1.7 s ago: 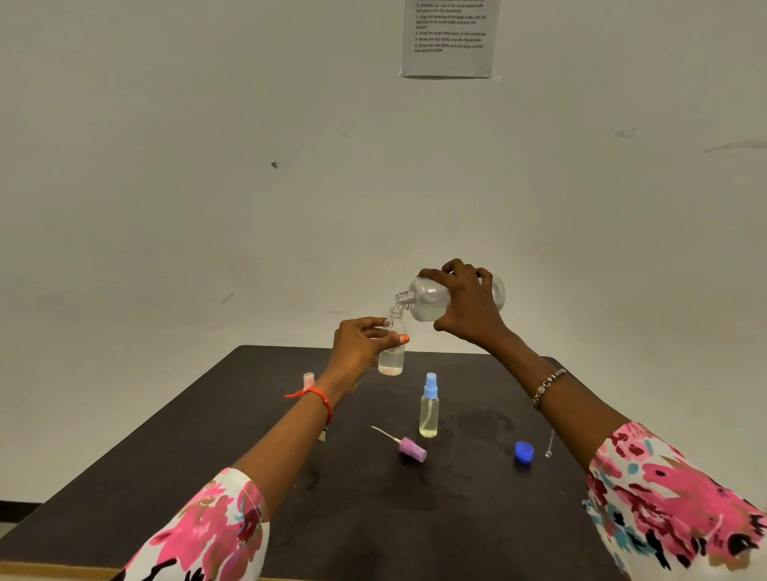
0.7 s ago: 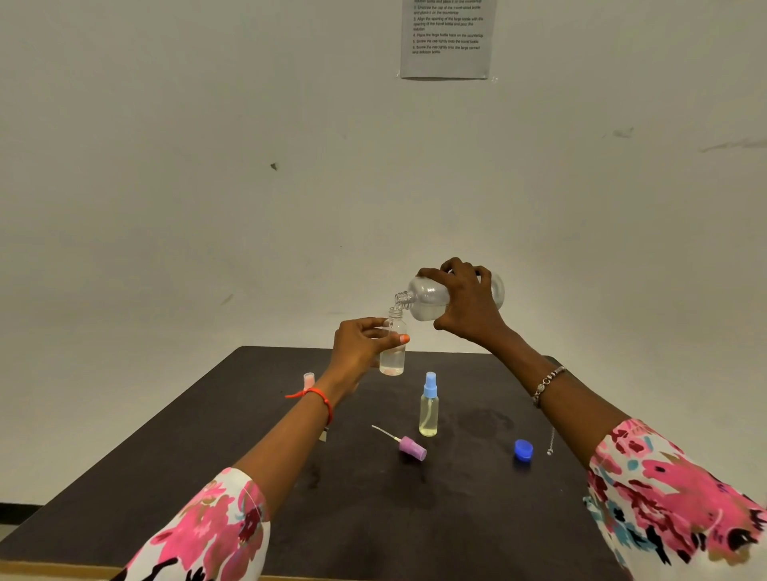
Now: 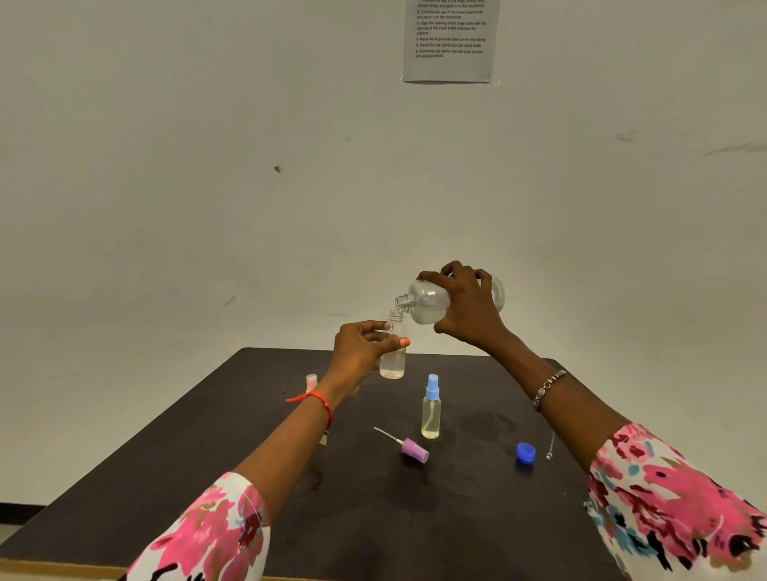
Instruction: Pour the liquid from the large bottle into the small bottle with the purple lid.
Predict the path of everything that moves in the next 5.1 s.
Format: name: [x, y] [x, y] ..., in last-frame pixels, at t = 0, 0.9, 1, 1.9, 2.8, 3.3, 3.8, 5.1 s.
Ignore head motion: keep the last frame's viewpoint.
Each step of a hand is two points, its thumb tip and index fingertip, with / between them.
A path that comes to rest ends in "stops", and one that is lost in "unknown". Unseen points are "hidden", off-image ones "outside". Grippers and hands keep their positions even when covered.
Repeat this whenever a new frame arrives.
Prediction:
large clear plastic bottle: [451, 298] [448, 299] [448, 299] [454, 300] [453, 301] [455, 303] [456, 303] [457, 324]
small clear bottle: [394, 347] [390, 349] [391, 349] [395, 350] [395, 351] [396, 352] [397, 354] [397, 364]
left hand: [404, 340]/[388, 325] [401, 342]/[385, 326] [401, 342]/[385, 326] [406, 342]/[391, 326] [405, 345]/[390, 327] [406, 346]/[391, 328] [407, 346]/[392, 328] [407, 360]/[392, 342]
right hand: [434, 322]/[423, 277] [431, 324]/[420, 278] [432, 325]/[419, 279] [436, 324]/[425, 277] [435, 326]/[424, 280] [435, 327]/[425, 281] [437, 327]/[426, 282] [437, 334]/[458, 296]

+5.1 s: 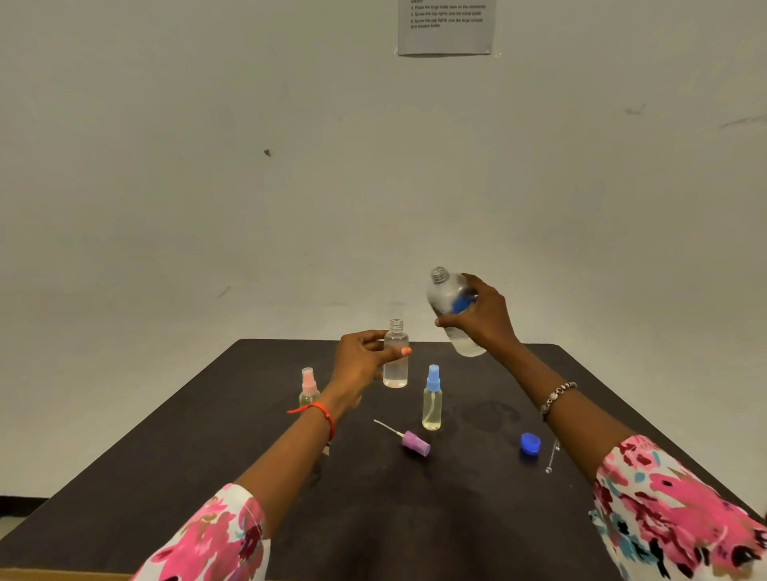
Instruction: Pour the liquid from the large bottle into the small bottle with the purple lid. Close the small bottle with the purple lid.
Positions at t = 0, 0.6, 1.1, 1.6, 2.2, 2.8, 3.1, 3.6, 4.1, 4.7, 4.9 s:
large clear plastic bottle: [458, 313] [485, 384] stops
small clear bottle: [395, 356] [385, 366] [379, 366] [373, 364] [386, 356] stops
purple spray lid with tube: [415, 443] [415, 443] [415, 441] [427, 340] [426, 270] [395, 312] stops
left hand: [406, 351]/[391, 333] [396, 363]/[381, 345] [390, 363]/[376, 346] [388, 359]/[371, 343] [396, 349]/[378, 331] stops
right hand: [437, 323]/[458, 282] [463, 381]/[494, 362] [402, 427]/[412, 417] [422, 338]/[421, 335] [427, 275]/[418, 274] [400, 318]/[383, 314] [377, 320]/[396, 326] [383, 324]/[381, 297] [378, 324]/[380, 294] [387, 322]/[377, 292] [376, 322]/[378, 299]

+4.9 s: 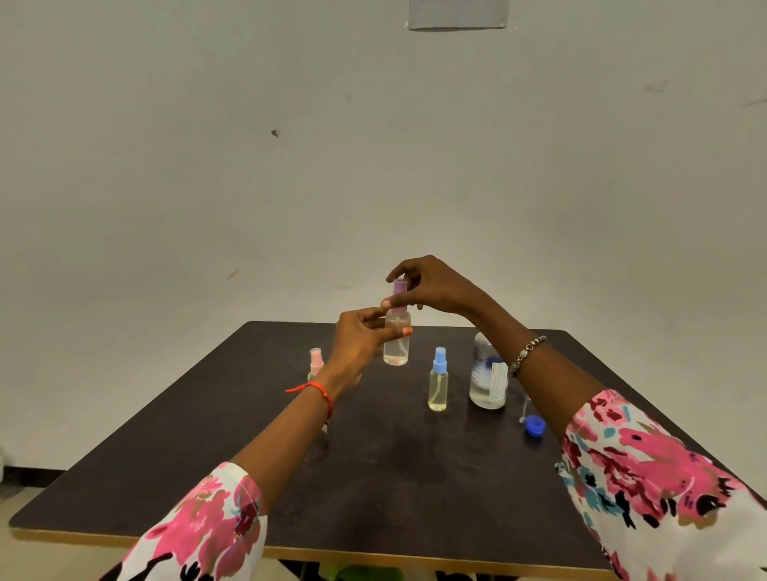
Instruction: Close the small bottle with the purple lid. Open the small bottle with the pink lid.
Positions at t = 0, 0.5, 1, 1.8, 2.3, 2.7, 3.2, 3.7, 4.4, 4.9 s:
small clear bottle: [397, 337] [391, 343] [381, 364] [377, 370] stops
purple spray lid with tube: [400, 294] [395, 303] [383, 330] [379, 340] stops
small yellowish bottle: [313, 376] [313, 376] [313, 376] [313, 376] [308, 383] [313, 373] [345, 376] [361, 381] [354, 391] [336, 383]
pink spray lid with tube: [316, 359] [316, 359] [316, 359] [316, 359] [313, 360] [323, 340] [353, 336] [376, 342] [392, 335] [402, 407]
left hand: [405, 328]/[390, 309] [402, 338]/[387, 319] [391, 362]/[376, 340] [384, 407]/[371, 388] [323, 397]/[304, 404] [344, 368]/[330, 364] [369, 371]/[372, 358] [385, 376]/[380, 365] [375, 394]/[370, 385] [358, 378]/[348, 373]
right hand: [384, 303]/[386, 281] [385, 319]/[385, 300] [370, 350]/[381, 342] [365, 351]/[381, 340] [302, 376]/[317, 369] [317, 355]/[331, 355] [356, 352]/[350, 350] [368, 353]/[377, 349] [392, 348]/[379, 344] [397, 411]/[394, 403]

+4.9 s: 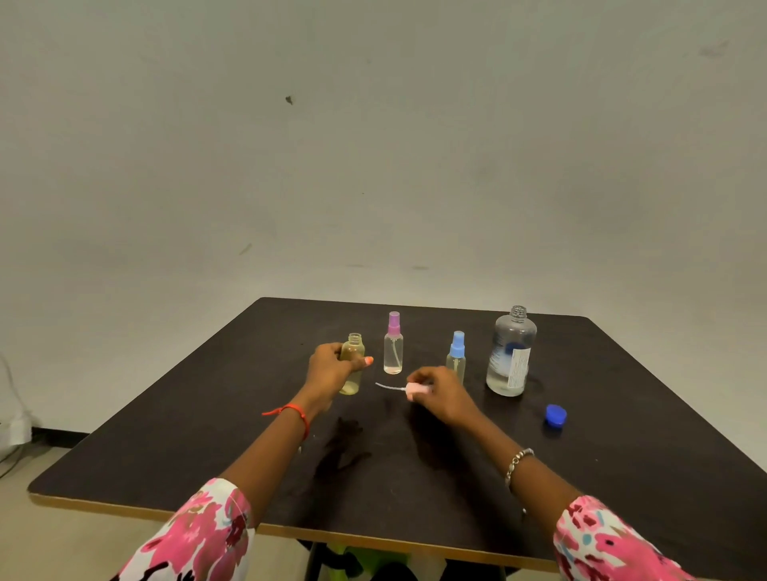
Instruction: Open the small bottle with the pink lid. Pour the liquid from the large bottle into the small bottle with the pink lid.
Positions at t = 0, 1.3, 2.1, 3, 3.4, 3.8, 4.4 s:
large clear plastic bottle: [512, 353] [510, 352] [466, 257] [458, 258] stops
small yellowish bottle: [351, 365] [372, 353] [393, 316] stops
left hand: [372, 360]/[362, 353] [389, 351]/[372, 333] [405, 312]/[387, 299] [405, 304]/[388, 289] stops
right hand: [411, 395]/[408, 386] [488, 347]/[524, 332] [446, 285]/[449, 236] [446, 284]/[433, 235] stops

